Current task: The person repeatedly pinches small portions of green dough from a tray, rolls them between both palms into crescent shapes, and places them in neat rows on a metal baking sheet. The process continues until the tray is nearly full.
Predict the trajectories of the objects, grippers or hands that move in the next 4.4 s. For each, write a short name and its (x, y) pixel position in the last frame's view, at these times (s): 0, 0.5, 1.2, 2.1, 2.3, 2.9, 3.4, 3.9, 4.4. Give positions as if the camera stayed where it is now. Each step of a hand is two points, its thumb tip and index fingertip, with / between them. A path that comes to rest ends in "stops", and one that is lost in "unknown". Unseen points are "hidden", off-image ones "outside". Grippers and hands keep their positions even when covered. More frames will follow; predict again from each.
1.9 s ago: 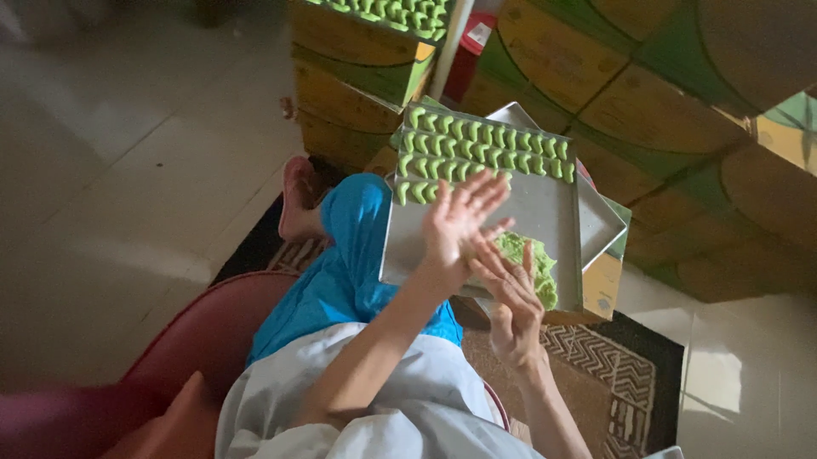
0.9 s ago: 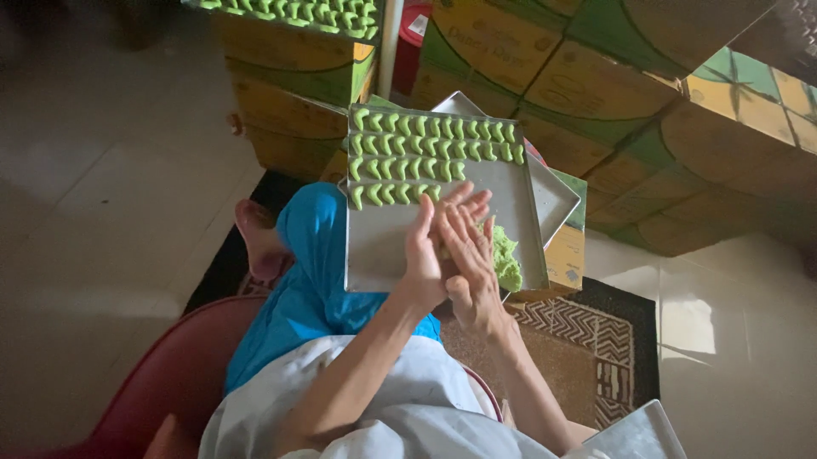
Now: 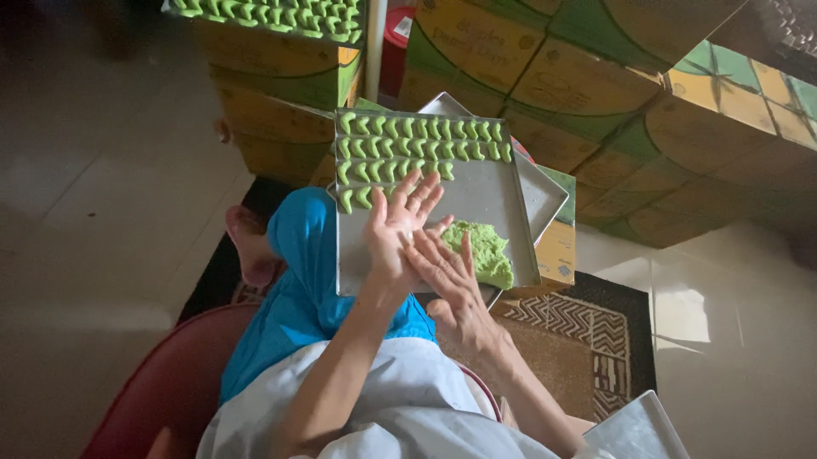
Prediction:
metal baking sheet with rows of green crescents: (431, 201) (431, 201) (431, 201) (431, 201) (431, 201) (431, 201) (443, 208) (465, 203) (469, 199)
empty metal tray: (485, 190) (485, 190) (485, 190) (485, 190) (485, 190) (485, 190) (490, 197) (513, 189) (519, 183)
small green dough crescent: (407, 240) (426, 232) (451, 222) (478, 192) (463, 193) (443, 208) (464, 203) stops
left hand: (370, 188)/(418, 168) (387, 191)/(439, 176) (434, 195)/(455, 202) (420, 198)/(421, 184) (372, 188)/(377, 171) (335, 193)/(341, 178) (348, 191)/(342, 174) (386, 192)/(363, 162) (387, 166)/(360, 140)
right hand: (431, 313)/(406, 247) (430, 286)/(408, 226) (456, 227)/(454, 211) (476, 197)/(491, 172) (463, 197)/(465, 185) (445, 205)/(442, 198) (531, 207)/(534, 191) (584, 215)/(592, 215) (573, 211)/(594, 205)

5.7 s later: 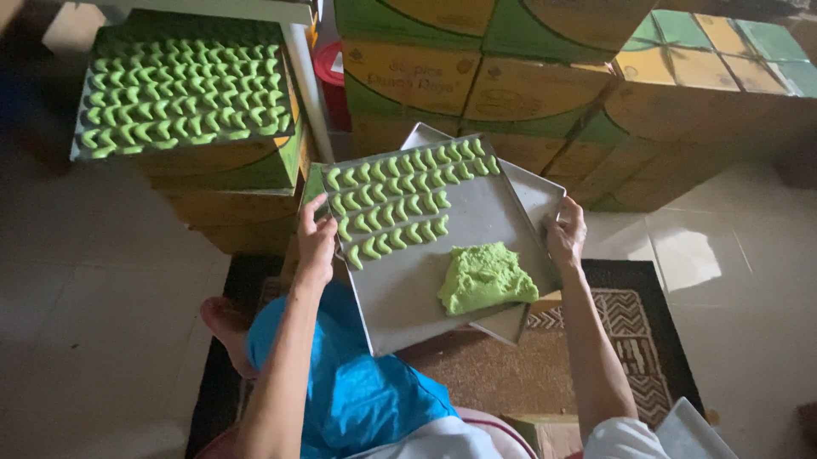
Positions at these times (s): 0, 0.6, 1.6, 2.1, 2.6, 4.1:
metal baking sheet with rows of green crescents: (431, 240) (428, 207) (439, 266) (429, 289) (428, 297) (428, 297)
empty metal tray: (472, 223) (486, 200) stops
large lump of green dough: (485, 279) (480, 245) (489, 302) (482, 317) (483, 333) (503, 381)
left hand: (335, 221)/(323, 196) (325, 209)/(306, 189) (366, 336)/(348, 292) (348, 374)/(329, 330) (384, 352)/(379, 318) (460, 287)/(471, 285)
right hand: (545, 216)/(564, 199) (466, 260)/(462, 245) (444, 318)/(442, 307) (433, 346)/(438, 338) (454, 306)/(444, 305) (458, 292)/(460, 268)

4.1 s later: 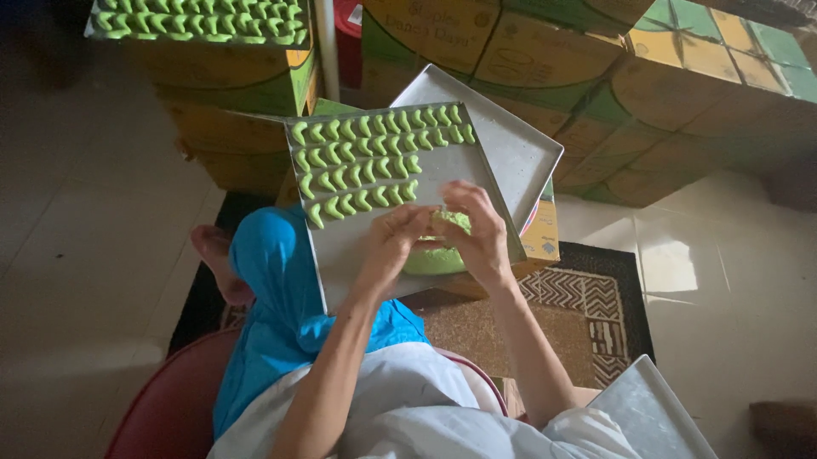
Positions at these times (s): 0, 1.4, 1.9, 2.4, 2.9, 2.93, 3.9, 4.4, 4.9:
small green dough crescent: (434, 219) hidden (394, 238) (396, 241) (399, 243) (397, 245) (392, 259) (398, 258) (399, 258)
left hand: (435, 212)/(445, 212) (366, 183)/(407, 162) (356, 185)/(409, 160) (315, 180)/(366, 144) (357, 189)/(409, 164) (349, 188)/(400, 162) (349, 198)/(397, 170) (366, 199)/(417, 177) (359, 196)/(402, 174)
right hand: (433, 217)/(438, 196) (398, 272)/(384, 222) (397, 277)/(378, 207) (411, 313)/(371, 247) (407, 274)/(384, 211) (412, 283)/(384, 223) (400, 292)/(377, 230) (403, 291)/(379, 223) (400, 299)/(373, 233)

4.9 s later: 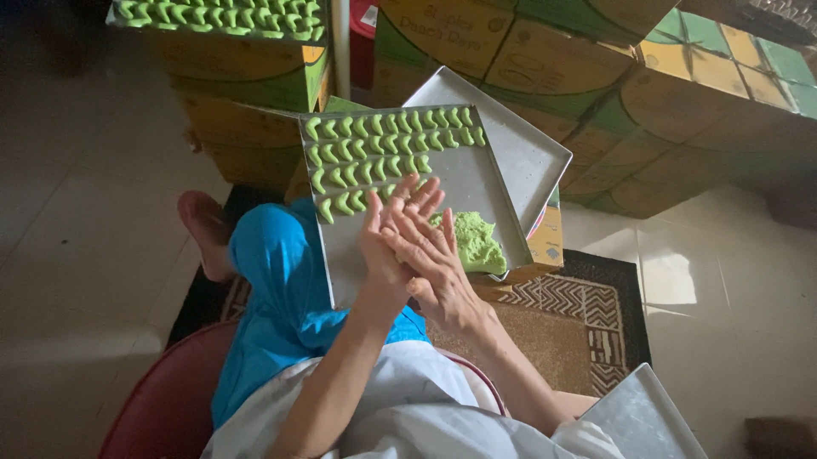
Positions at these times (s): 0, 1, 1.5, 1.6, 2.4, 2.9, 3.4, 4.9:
small green dough crescent: (406, 254) (406, 256) (437, 222) (438, 221) (419, 232) (439, 227) hidden (368, 246)
left hand: (368, 191)/(411, 172) (379, 182)/(416, 166) (447, 224)/(449, 226) (451, 223)/(453, 228) (424, 212)/(434, 210) (435, 207)/(457, 194) (365, 197)/(409, 172) (322, 187)/(373, 157)
right hand: (406, 293)/(381, 227) (415, 253)/(409, 235) (438, 235)/(441, 214) (439, 235)/(436, 224) (459, 239)/(455, 234) (433, 233)/(435, 211) (390, 325)/(380, 244) (395, 321)/(373, 253)

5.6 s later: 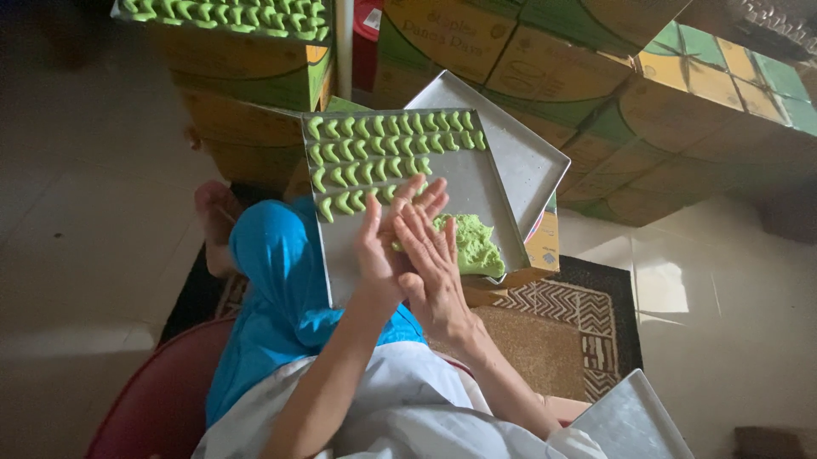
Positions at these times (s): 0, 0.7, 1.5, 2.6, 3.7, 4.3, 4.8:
small green dough crescent: (397, 245) (410, 237) (426, 227) (451, 191) (439, 165) stops
left hand: (366, 197)/(419, 173) (344, 190)/(397, 167) (408, 202)/(425, 202) (416, 214)/(412, 196) (349, 198)/(353, 183) stops
right hand: (402, 280)/(396, 218) (398, 304)/(378, 245) (436, 227)/(433, 219) (447, 192)/(449, 181) (440, 165)/(435, 153) (443, 170)/(442, 165) (447, 173)/(445, 169)

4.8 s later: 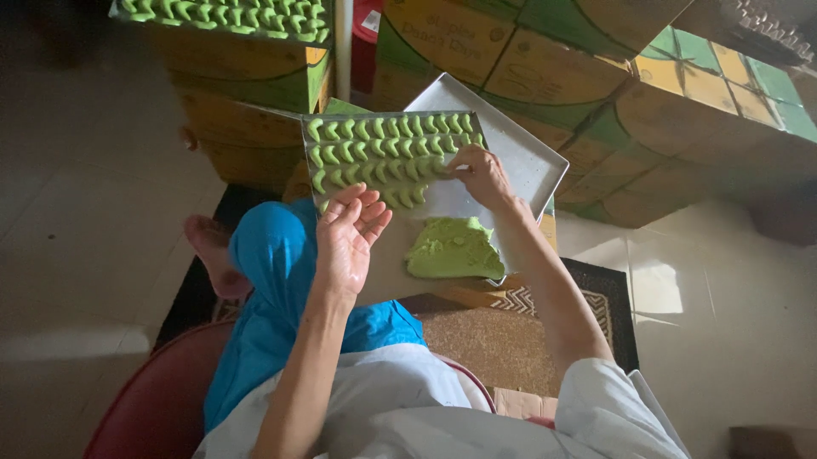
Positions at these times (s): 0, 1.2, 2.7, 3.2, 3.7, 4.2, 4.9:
large lump of green dough: (453, 249) (455, 248) (485, 251) stops
small green dough piece: hidden hidden (441, 230) (448, 236) (431, 238) (412, 241) (406, 253)
left hand: (358, 201)/(362, 187) (389, 206)/(389, 195) (405, 196)/(413, 188) (418, 176)/(447, 170) (400, 174)/(447, 155) (362, 169)/(406, 143) (352, 174)/(395, 151)
right hand: (449, 172)/(447, 168) (435, 249)/(429, 245) (438, 253)/(436, 235) (446, 225)/(445, 214) (425, 266)/(420, 200) (439, 303)/(409, 234) (434, 321)/(409, 246)

